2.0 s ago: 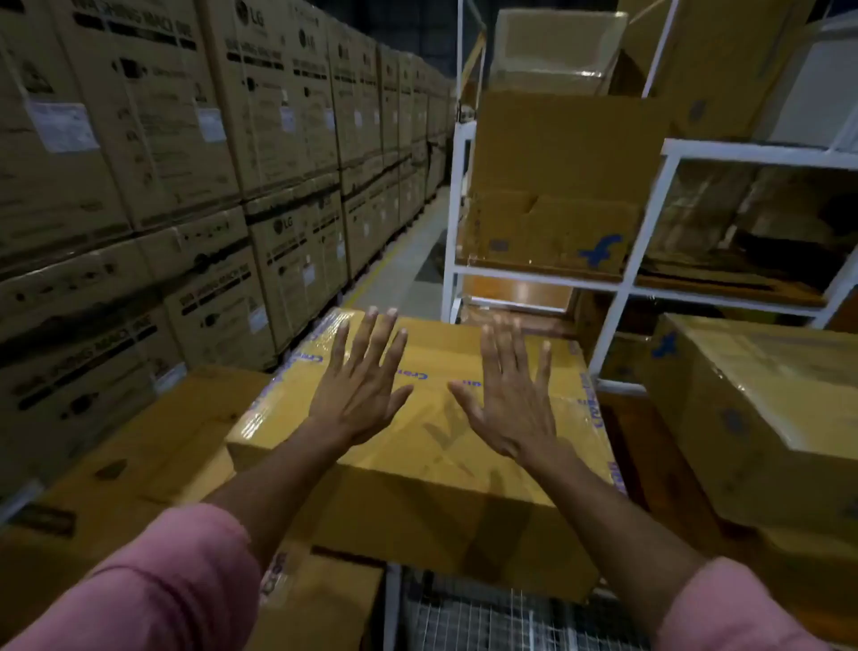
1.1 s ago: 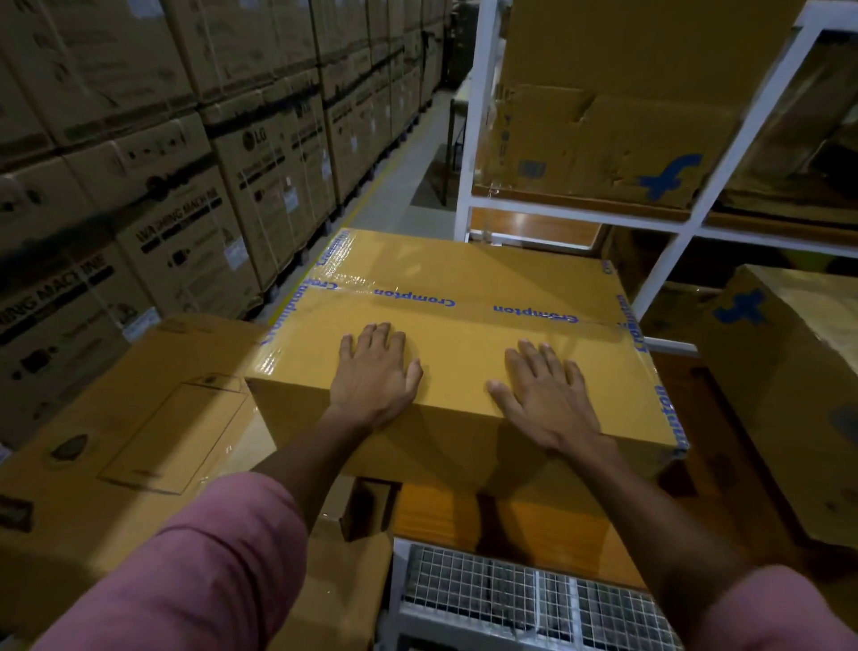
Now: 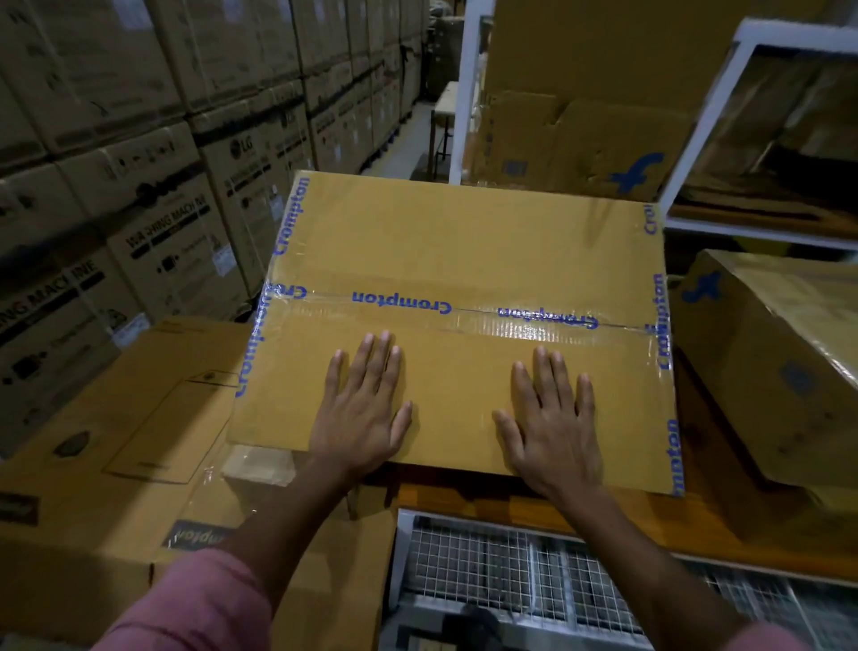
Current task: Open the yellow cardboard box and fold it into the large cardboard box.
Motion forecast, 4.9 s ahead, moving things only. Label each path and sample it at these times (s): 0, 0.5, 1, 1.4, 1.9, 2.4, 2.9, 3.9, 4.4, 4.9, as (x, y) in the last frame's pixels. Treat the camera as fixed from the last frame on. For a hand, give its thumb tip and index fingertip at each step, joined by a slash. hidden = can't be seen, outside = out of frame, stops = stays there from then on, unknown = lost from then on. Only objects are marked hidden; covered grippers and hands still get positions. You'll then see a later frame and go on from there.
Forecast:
large yellow Crompton cardboard box: (459, 329) (462, 308) (468, 331) (468, 293) (466, 296) (467, 338) (473, 354) (433, 386) (431, 367) (435, 358)
left hand: (404, 402)/(390, 348) (413, 361)/(395, 314) (404, 424)/(384, 368) (411, 396)/(390, 348) (407, 378)/(391, 326) (398, 223)/(371, 241) (368, 348)/(346, 300) (380, 396)/(364, 364) (307, 365)/(281, 348) (315, 360)/(285, 343)
right hand: (504, 412)/(526, 366) (501, 369)/(515, 329) (507, 432)/(527, 384) (495, 397)/(508, 358) (494, 370)/(503, 342) (507, 237)/(522, 233) (527, 350)/(551, 304) (440, 387)/(445, 367) (445, 368)/(449, 347) (441, 365)/(447, 346)

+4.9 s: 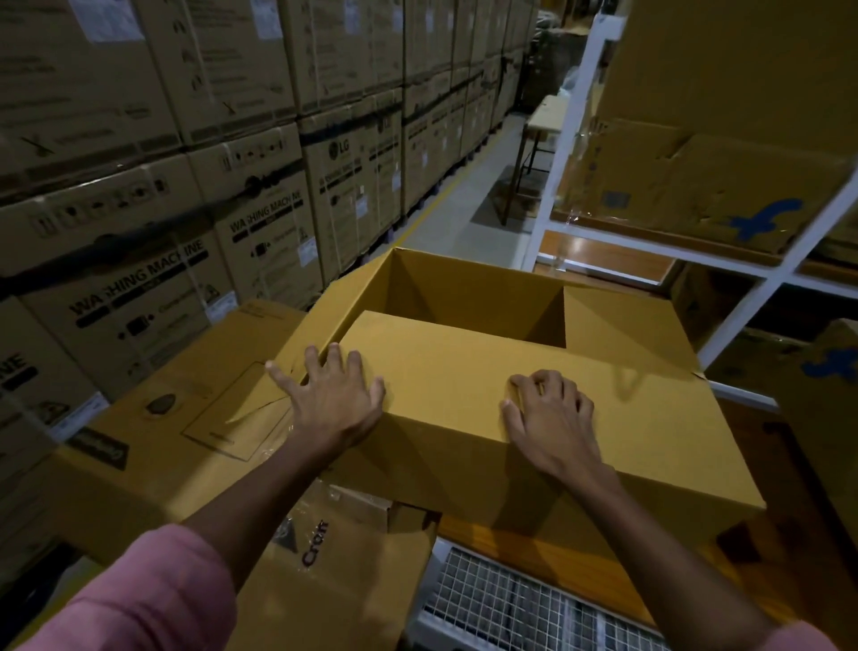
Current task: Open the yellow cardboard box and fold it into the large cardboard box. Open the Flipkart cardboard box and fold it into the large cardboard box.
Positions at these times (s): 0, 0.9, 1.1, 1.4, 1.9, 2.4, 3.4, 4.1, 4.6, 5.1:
large yellow Crompton cardboard box: (503, 396) (512, 402) (496, 412) (484, 394) (465, 392) (410, 383) (406, 413) (452, 402) (447, 382) (447, 382)
left hand: (381, 375)/(356, 352) (522, 357)/(503, 361) (504, 441)/(490, 414) (470, 460)/(474, 451) (442, 461)/(448, 448) (372, 457)/(367, 445) (476, 473)/(448, 467) (535, 500)/(510, 479) (623, 475)/(595, 395) outside
right hand: (507, 403)/(515, 383) (573, 387)/(556, 360) (528, 440)/(522, 414) (488, 448)/(495, 468) (459, 438)/(473, 440) (457, 437)/(487, 418) (626, 464)/(632, 467) (715, 491)/(717, 490) (669, 469)/(711, 412) outside

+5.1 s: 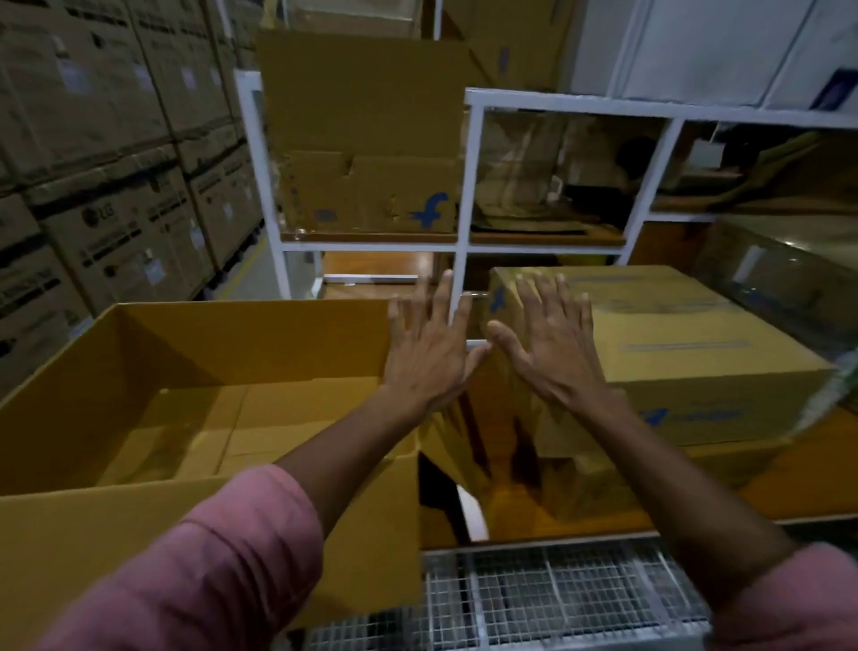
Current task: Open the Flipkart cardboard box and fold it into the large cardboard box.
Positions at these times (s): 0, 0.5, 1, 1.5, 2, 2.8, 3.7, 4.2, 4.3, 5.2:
brown Flipkart cardboard box: (650, 362) (650, 362) (619, 369) (605, 366) (622, 291) (632, 290) (665, 296) (650, 373) (655, 377) (647, 376)
left hand: (489, 342)/(466, 291) (636, 313)/(600, 286) (602, 307)/(562, 287) (579, 288)/(534, 277) (608, 246)/(567, 189) (575, 274)/(590, 182) (627, 371)/(598, 339) (648, 434)/(615, 403) (663, 432)/(630, 398) (643, 344)/(606, 309)
right hand: (498, 321)/(521, 274) (663, 305)/(668, 283) (684, 312)/(685, 299) (672, 292)/(672, 278) (712, 265)/(733, 219) (740, 273)/(787, 187) (793, 367)/(833, 343) (775, 430)/(799, 405) (771, 418)/(789, 400) (673, 366)/(649, 353)

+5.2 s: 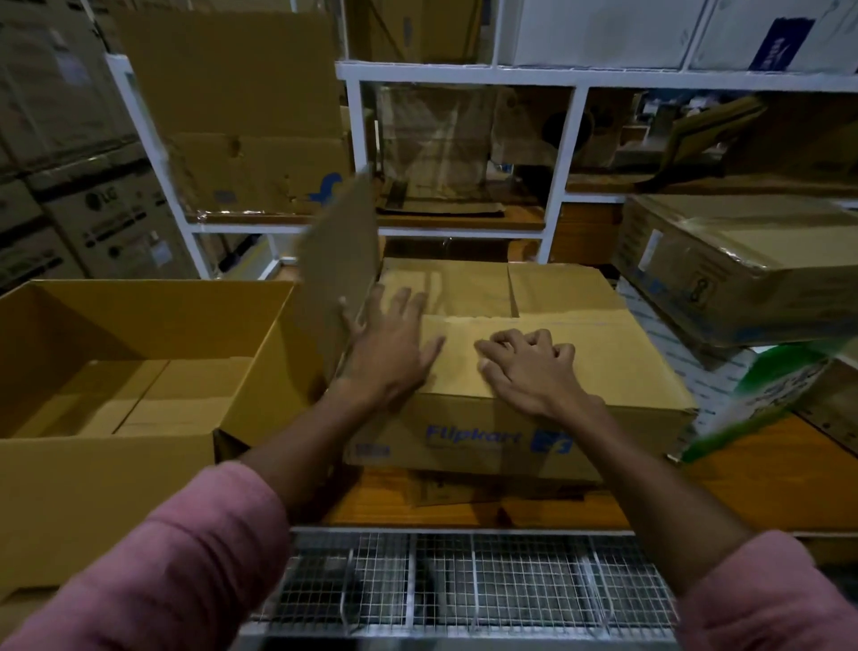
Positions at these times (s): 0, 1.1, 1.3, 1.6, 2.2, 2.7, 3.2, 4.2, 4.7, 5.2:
brown Flipkart cardboard box: (503, 369) (482, 373) (491, 401) (478, 385) (451, 383) (463, 396) (462, 396) (460, 354) (454, 365) (448, 384)
left hand: (444, 334)/(423, 296) (427, 295)/(423, 316) (444, 396)/(436, 402) (443, 417)/(437, 403) (397, 414)/(385, 409) (426, 374)/(421, 366) (425, 377)/(416, 374) (454, 302)/(438, 264) (450, 302)/(435, 261) (448, 409)/(425, 394)
right hand: (484, 359)/(478, 344) (499, 283)/(480, 272) (482, 354)/(467, 342) (440, 402)/(458, 419) (419, 383)/(440, 392) (544, 348)/(586, 321) (537, 360)/(561, 349) (464, 282)/(473, 252) (465, 289)/(473, 262) (479, 392)/(490, 403)

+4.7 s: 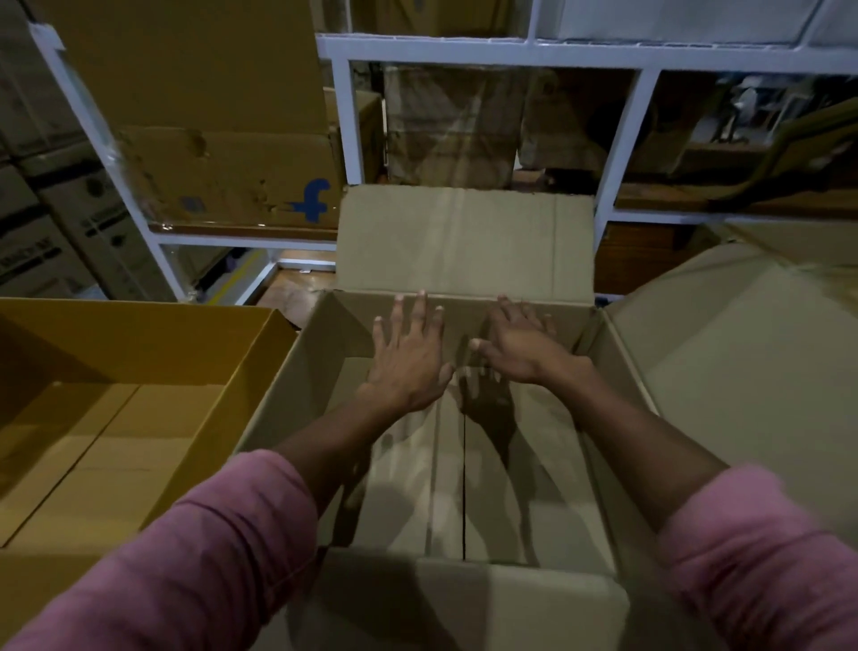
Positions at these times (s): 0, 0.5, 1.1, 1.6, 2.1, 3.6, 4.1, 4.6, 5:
brown Flipkart cardboard box: (456, 443) (446, 513) (454, 501) (451, 487) (471, 459) outside outside outside outside
left hand: (454, 360)/(438, 303) (429, 589)/(404, 528) (376, 638)/(315, 534) (328, 628)/(284, 509) (323, 557)/(262, 480) outside outside outside outside
right hand: (475, 341)/(488, 301) (479, 570)/(497, 566) (571, 647)/(621, 568) outside/(626, 534) (629, 616)/(700, 554) outside outside outside/(19, 427) outside

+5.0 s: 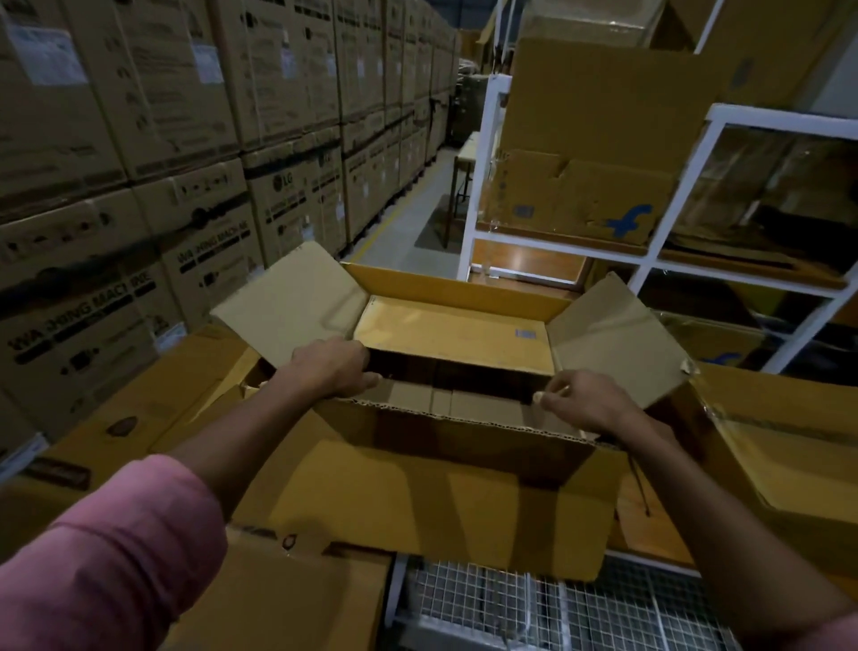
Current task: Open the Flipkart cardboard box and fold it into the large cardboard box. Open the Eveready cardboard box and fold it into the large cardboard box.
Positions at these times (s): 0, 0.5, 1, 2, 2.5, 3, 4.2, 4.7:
brown Flipkart cardboard box: (453, 376) (458, 366) (461, 373) (464, 379) (468, 384) (473, 358) stops
left hand: (378, 376)/(356, 372) (402, 341)/(386, 335) (437, 346)/(424, 338) (462, 308)/(463, 264) (466, 315)/(476, 276) (510, 291)/(505, 240) outside/(827, 399) (779, 439)/(744, 412)
right hand: (535, 393)/(548, 396) (513, 374)/(518, 371) (487, 379)/(482, 376) (493, 294)/(491, 258) (496, 302)/(493, 281) (516, 282)/(525, 244) outside (827, 453)/(818, 436)

